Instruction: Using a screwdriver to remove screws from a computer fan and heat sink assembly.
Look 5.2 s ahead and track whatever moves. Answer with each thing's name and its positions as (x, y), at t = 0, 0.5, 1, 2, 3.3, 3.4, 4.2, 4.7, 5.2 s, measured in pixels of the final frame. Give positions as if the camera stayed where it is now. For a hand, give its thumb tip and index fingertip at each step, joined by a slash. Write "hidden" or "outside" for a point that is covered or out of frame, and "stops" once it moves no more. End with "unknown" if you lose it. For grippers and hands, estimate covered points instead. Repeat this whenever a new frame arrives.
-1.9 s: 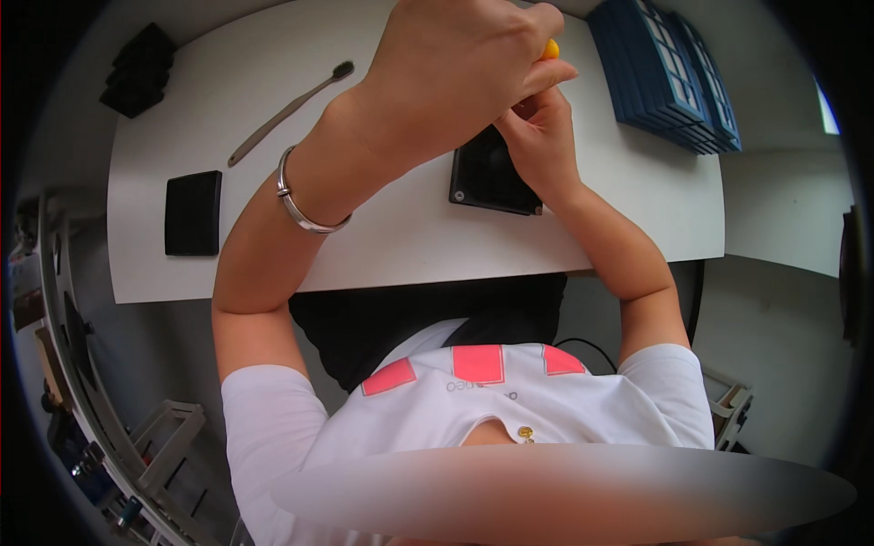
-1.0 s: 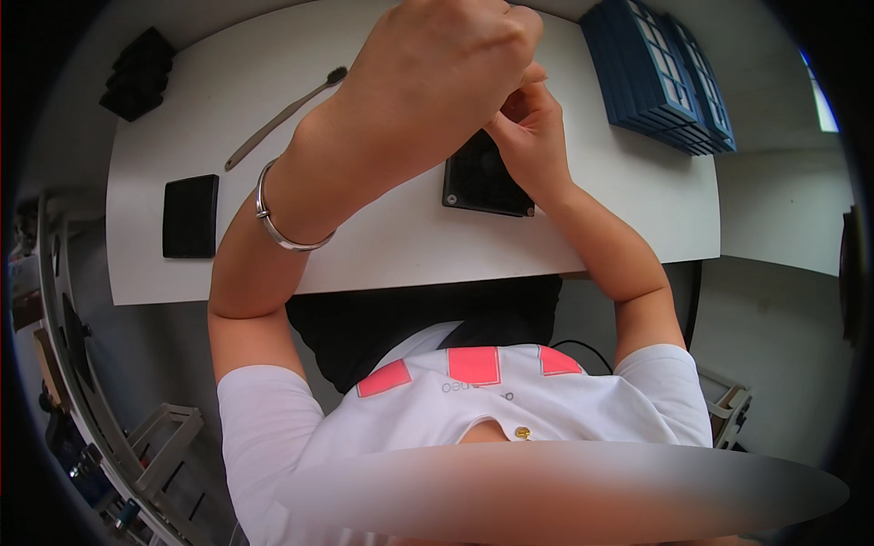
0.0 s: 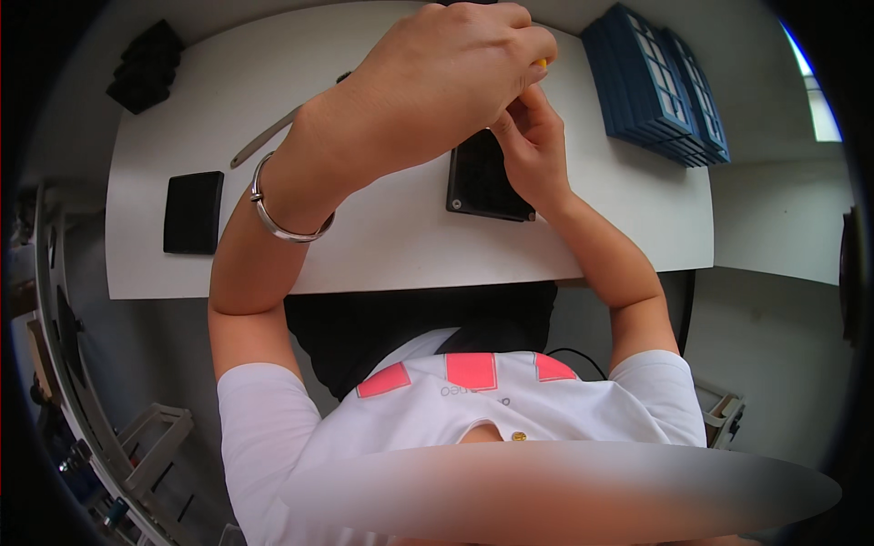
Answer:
black computer fan: (488, 177) (488, 177) (488, 177) (489, 136) (529, 178) (530, 179) (515, 170) (520, 123) (508, 124)
yellow-handled screwdriver: (541, 64) (541, 67) (466, 28) (438, 111) (458, 146) (457, 147) (447, 134) (423, 140) (411, 130)
left hand: (536, 82)/(513, 67) (550, 85)/(526, 60) outside (488, 123)/(475, 103) (514, 172)/(503, 134) (515, 172)/(503, 134) (499, 148)/(491, 120) (455, 88)/(462, 75) (449, 70)/(455, 79)
right hand: (473, 107)/(481, 86) (482, 106)/(484, 91) (468, 142)/(478, 74) (488, 193)/(492, 82) (539, 175)/(486, 122) (538, 174)/(490, 121) (525, 162)/(491, 112) (538, 85)/(504, 74) (555, 93)/(502, 75)

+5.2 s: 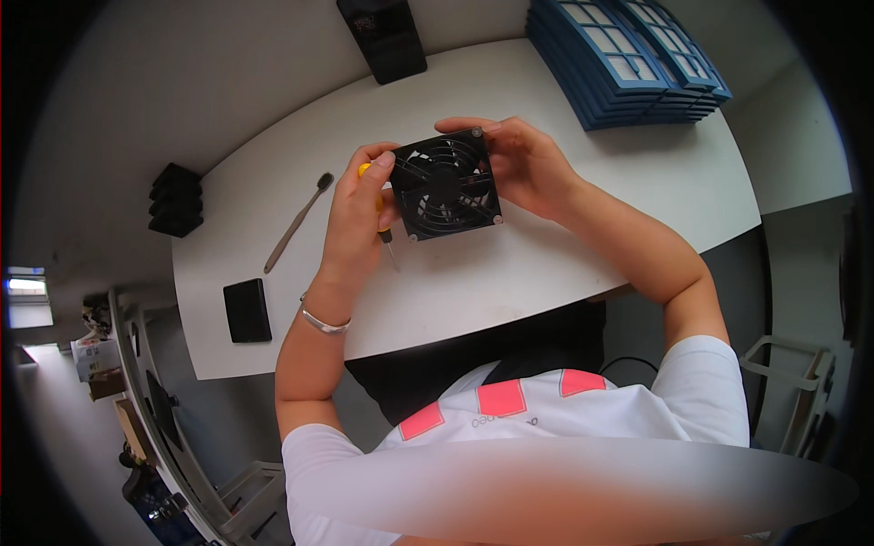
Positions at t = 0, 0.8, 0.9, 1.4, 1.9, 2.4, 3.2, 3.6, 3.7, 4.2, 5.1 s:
black computer fan: (445, 184) (480, 188) (469, 194) (470, 206) (457, 204) (447, 211) (460, 181) (465, 165) (466, 165) (470, 157) (473, 154)
yellow-handled screwdriver: (380, 214) (388, 190) (379, 186) (369, 207) (377, 213) (363, 199) (359, 189) (408, 132) (403, 128) (408, 110) (423, 108)
left hand: (386, 152)/(404, 151) (417, 177)/(424, 168) (412, 178)/(422, 170) (409, 181)/(404, 170) (410, 184)/(408, 172) (408, 182)/(407, 172) (273, 151)/(320, 124) (324, 110)/(353, 94) (314, 111)/(343, 94) (352, 92)/(350, 80) (392, 113)/(370, 103)
right hand: (488, 127)/(441, 129) (492, 98)/(431, 145) (492, 106)/(423, 168) (487, 178)/(415, 158) (473, 227)/(424, 143) (454, 279)/(426, 146) (476, 196)/(430, 132) (480, 161)/(433, 120) (481, 159)/(433, 120) (484, 142)/(433, 136) (484, 123)/(438, 135)

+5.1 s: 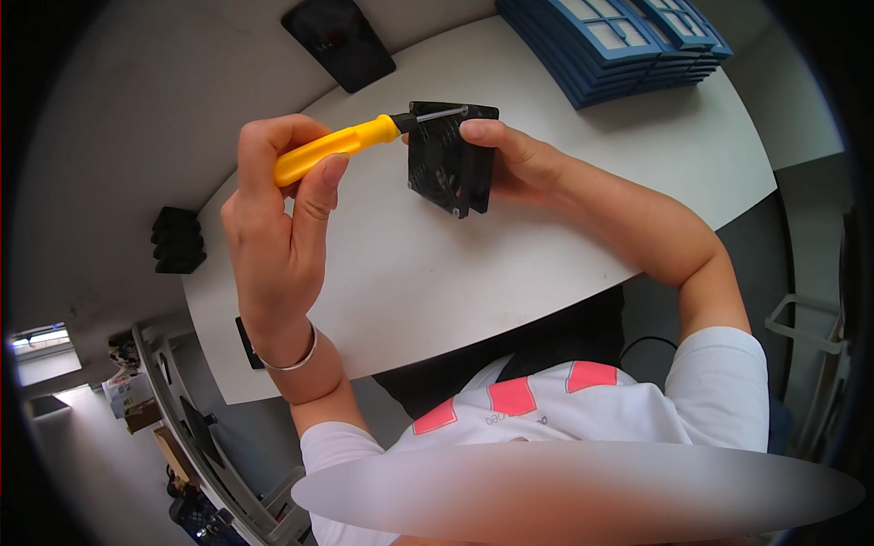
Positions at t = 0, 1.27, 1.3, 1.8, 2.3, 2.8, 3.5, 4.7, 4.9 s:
yellow-handled screwdriver: (371, 134) (379, 141) (380, 140) (386, 141) (367, 147) stops
left hand: (334, 151)/(316, 138) (358, 150)/(336, 134) (353, 151)/(333, 137) (345, 153)/(330, 122) (346, 149)/(320, 111) (343, 152)/(327, 114) (341, 156)/(320, 111) (345, 144)/(330, 104) (354, 148)/(339, 106)
right hand: (453, 127)/(414, 140) (470, 119)/(409, 136) (469, 118)/(410, 139) (469, 123)/(412, 143) (463, 135)/(408, 148) (460, 140)/(405, 144) (458, 142)/(405, 148) stops

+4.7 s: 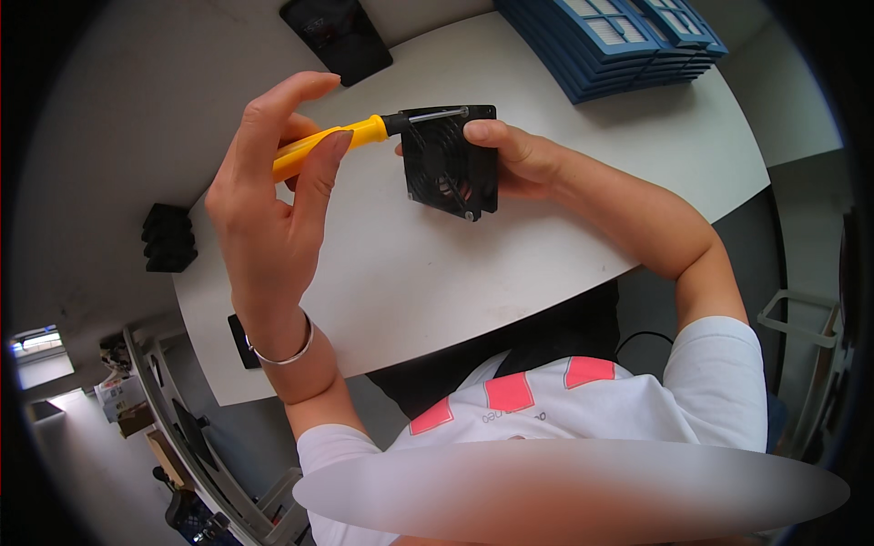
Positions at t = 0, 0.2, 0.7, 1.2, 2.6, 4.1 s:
black computer fan: (449, 161) (447, 165) (447, 164) (448, 159) (449, 170) (443, 181)
yellow-handled screwdriver: (367, 132) (368, 137) (358, 134) (364, 132) (368, 162) (344, 201)
left hand: (345, 132)/(331, 90) (355, 135)/(340, 91) (343, 125)/(319, 89) (319, 127)/(315, 99) (370, 156)/(341, 153) (365, 196)/(352, 200)
right hand: (459, 129)/(405, 140) (453, 131)/(405, 145) (449, 131)/(407, 149) (452, 129)/(406, 138) (459, 143)/(411, 146) (443, 118)/(427, 164)

